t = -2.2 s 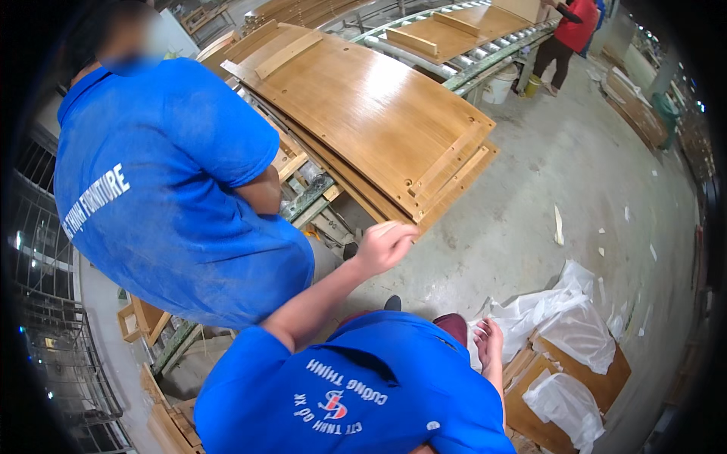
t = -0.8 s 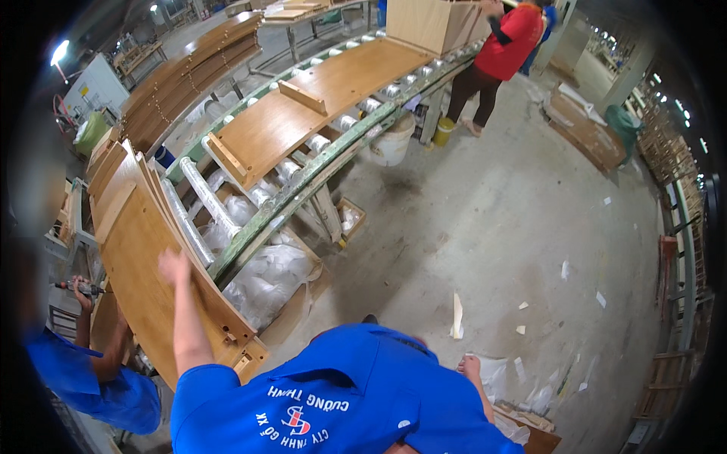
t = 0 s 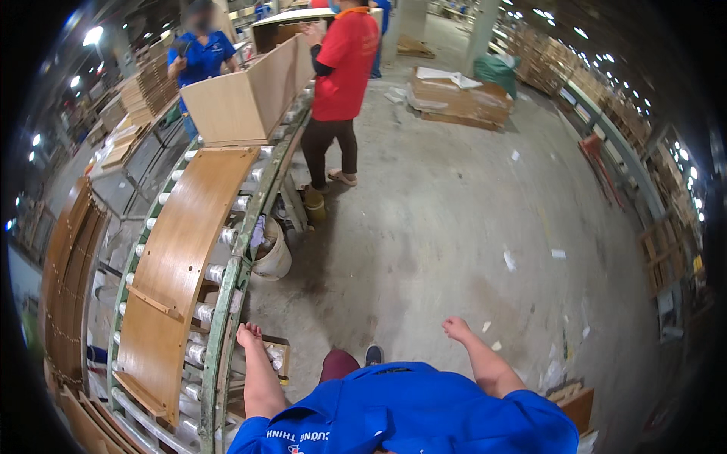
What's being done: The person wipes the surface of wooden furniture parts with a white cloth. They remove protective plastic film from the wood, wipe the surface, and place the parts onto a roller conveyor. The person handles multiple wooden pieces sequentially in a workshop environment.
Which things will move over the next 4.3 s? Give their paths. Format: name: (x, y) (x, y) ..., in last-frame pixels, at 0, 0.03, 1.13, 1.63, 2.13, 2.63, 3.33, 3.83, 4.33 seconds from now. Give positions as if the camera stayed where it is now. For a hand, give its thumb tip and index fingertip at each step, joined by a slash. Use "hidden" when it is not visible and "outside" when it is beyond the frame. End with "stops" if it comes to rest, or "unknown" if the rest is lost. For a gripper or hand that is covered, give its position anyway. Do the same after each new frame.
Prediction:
small white glue bag: hidden hidden hidden (374, 171) (483, 82) (476, 76) (467, 70) (446, 75) (439, 75)
left hand: (239, 315)/(242, 315) (238, 313)/(241, 313) (261, 283)/(260, 285) (373, 169)/(370, 169) (476, 80)/(479, 82) (476, 78)/(476, 79) (441, 74)/(441, 75) (417, 83)/(416, 85) (403, 104)/(401, 106)
right hand: (441, 325)/(442, 326) (442, 320)/(443, 322) (426, 238)/(426, 239) (439, 146)/(434, 150) (496, 94)/(496, 94) (480, 76)/(472, 77) (468, 68)/(462, 67) (446, 73)/(441, 73) (441, 75)/(437, 73)

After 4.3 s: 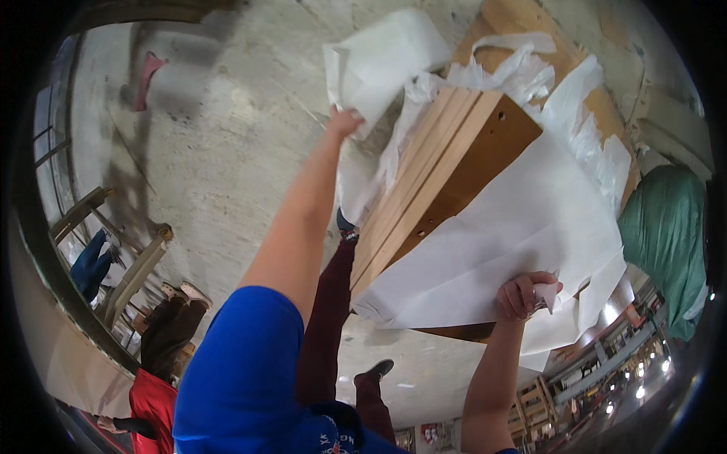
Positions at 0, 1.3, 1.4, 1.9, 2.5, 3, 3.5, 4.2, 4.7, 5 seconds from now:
small white glue bag: (545, 294) (518, 417) (519, 416) (544, 415) (629, 366) (675, 316) (662, 350) (660, 340) (639, 349) (618, 384)
small white wrapping sheet: (381, 62) (553, 299) (543, 295) (572, 342) (677, 367) hidden (684, 268) (684, 266) (697, 291) (697, 291)
large white wrapping sheets: (511, 244) (562, 289) (563, 280) (552, 347) (673, 369) hidden (685, 258) (683, 255) (703, 267) (703, 267)
left hand: (367, 127)/(365, 117) (544, 319)/(547, 302) (540, 308)/(542, 296) (546, 363)/(543, 343) (651, 398)/(661, 403) unknown
right hand: (560, 284)/(555, 277) (528, 411)/(529, 409) (528, 412)/(530, 409) (553, 409)/(554, 411) (636, 363)/(637, 357) (682, 312)/(678, 313) (669, 340)/(665, 343) (665, 334)/(659, 341) (647, 344)/(644, 342) (625, 384)/(624, 381)

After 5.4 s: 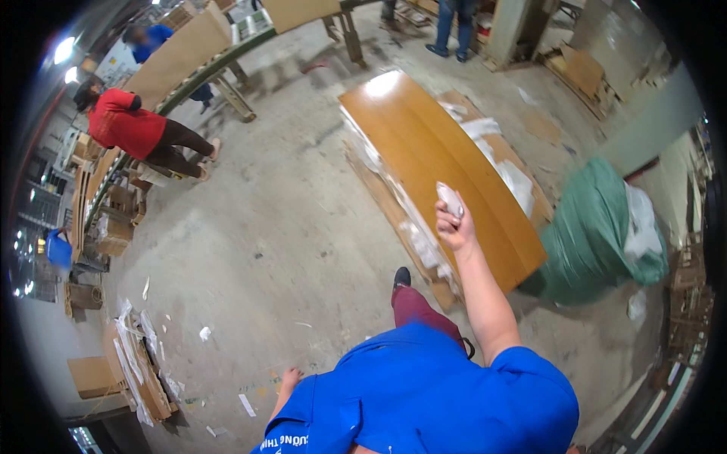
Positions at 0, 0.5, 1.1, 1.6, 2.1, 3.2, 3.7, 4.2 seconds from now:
small white glue bag: (450, 201) (379, 134) (374, 80) (398, 70) (402, 75) (376, 88) (369, 90) (348, 99)
left hand: (302, 365)/(302, 362) (284, 238)/(287, 236) (242, 164)/(246, 166) (277, 167)/(278, 172) (282, 159)/(285, 164) (275, 171)/(278, 176) (272, 174)/(275, 179) (270, 179)/(274, 183)
right hand: (457, 191)/(443, 184) (388, 128)/(373, 133) (377, 74)/(377, 77) (395, 65)/(400, 68) (398, 72)/(406, 73) (371, 86)/(380, 86) (364, 88)/(372, 88) (344, 97)/(352, 97)

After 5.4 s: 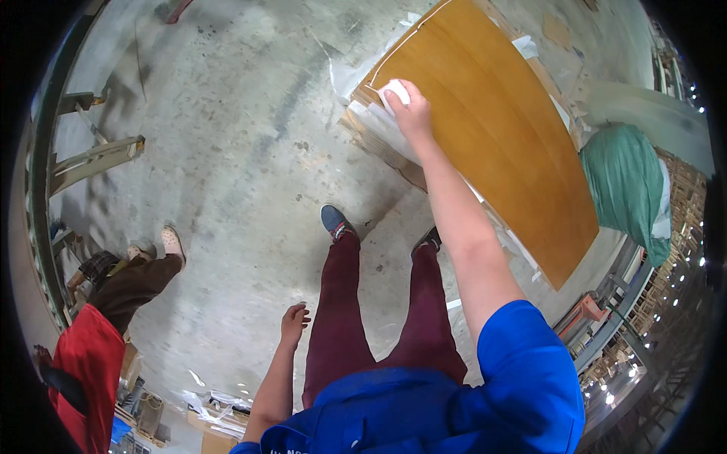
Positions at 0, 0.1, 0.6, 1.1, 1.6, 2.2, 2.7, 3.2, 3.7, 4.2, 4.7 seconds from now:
small white glue bag: (394, 93) (398, 96) (402, 103) (443, 144) (480, 187) (497, 206) (518, 242) (524, 250) (540, 274) (544, 278) (553, 293)
left hand: (304, 308)/(307, 303) (304, 308)/(307, 303) (317, 306)/(320, 301) (318, 305)/(320, 301) (327, 302)/(327, 298) (338, 299)/(337, 297) (360, 296)/(360, 293) (383, 294)/(380, 290) (437, 290)/(434, 287) (541, 230)/(546, 218) (549, 225)/(559, 197)
right hand: (385, 90)/(394, 80) (390, 93)/(398, 84) (395, 101)/(402, 93) (440, 141)/(444, 132) (480, 183)/(483, 176) (499, 203)/(502, 197) (521, 238)/(523, 233) (528, 246)/(528, 243) (544, 272)/(544, 269) (548, 277)/(546, 274) (557, 292)/(555, 292)

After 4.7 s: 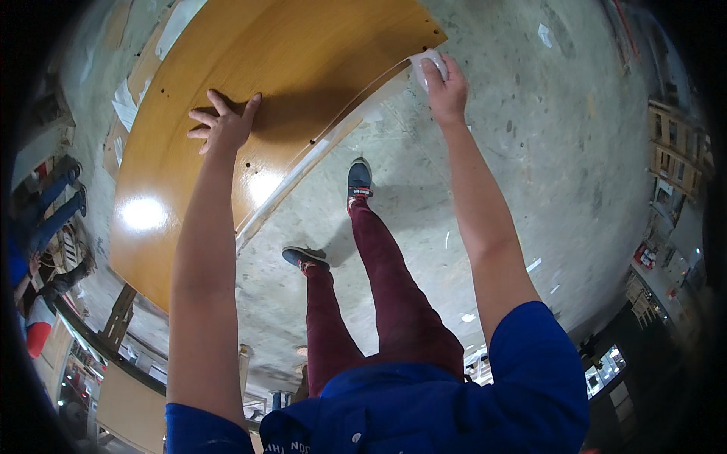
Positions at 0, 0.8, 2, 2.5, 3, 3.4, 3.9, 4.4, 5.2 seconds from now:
small white glue bag: (428, 67) (458, 48) outside outside outside outside (181, 74) (183, 77) (269, 143)
left hand: (261, 99)/(214, 91) (256, 103)/(210, 97) (265, 109)/(217, 101) (268, 110)/(220, 100) (272, 108)/(223, 97) (265, 105)/(220, 100) (306, 262)/(298, 251) (359, 333)/(361, 329) (343, 324)/(347, 319)
right hand: (425, 61)/(433, 55) (455, 39)/(460, 37) outside outside outside outside (169, 81)/(175, 66) (171, 83)/(180, 68) (255, 147)/(262, 134)

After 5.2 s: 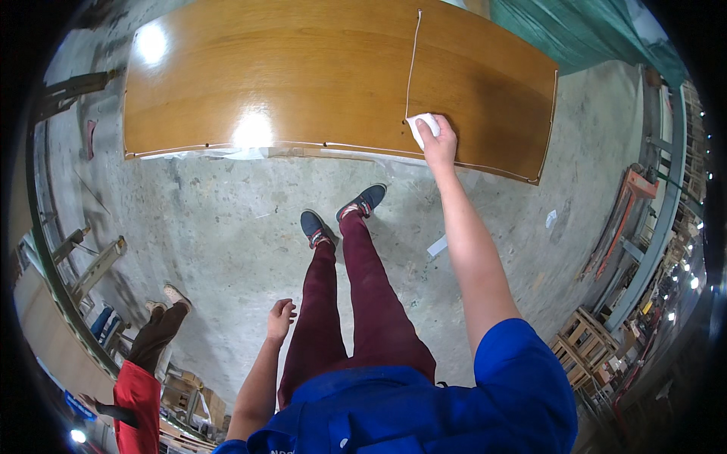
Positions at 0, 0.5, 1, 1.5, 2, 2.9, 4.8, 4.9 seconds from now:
small white glue bag: (424, 127) (418, 141) (422, 203) (180, 369) (182, 416) (186, 430) (116, 387) (116, 386)
left hand: (291, 301)/(293, 299) (293, 301)/(295, 298) (274, 326)/(275, 317) (231, 401)/(232, 392) (273, 430)/(277, 425) (229, 434)/(230, 431) (151, 409)/(149, 410) (151, 409)/(149, 410)
right hand: (418, 118)/(423, 116) (410, 136)/(418, 131) (430, 193)/(408, 174) (168, 368)/(166, 368) (176, 414)/(184, 420) (181, 429)/(187, 432) (114, 388)/(114, 385) (115, 388)/(114, 384)

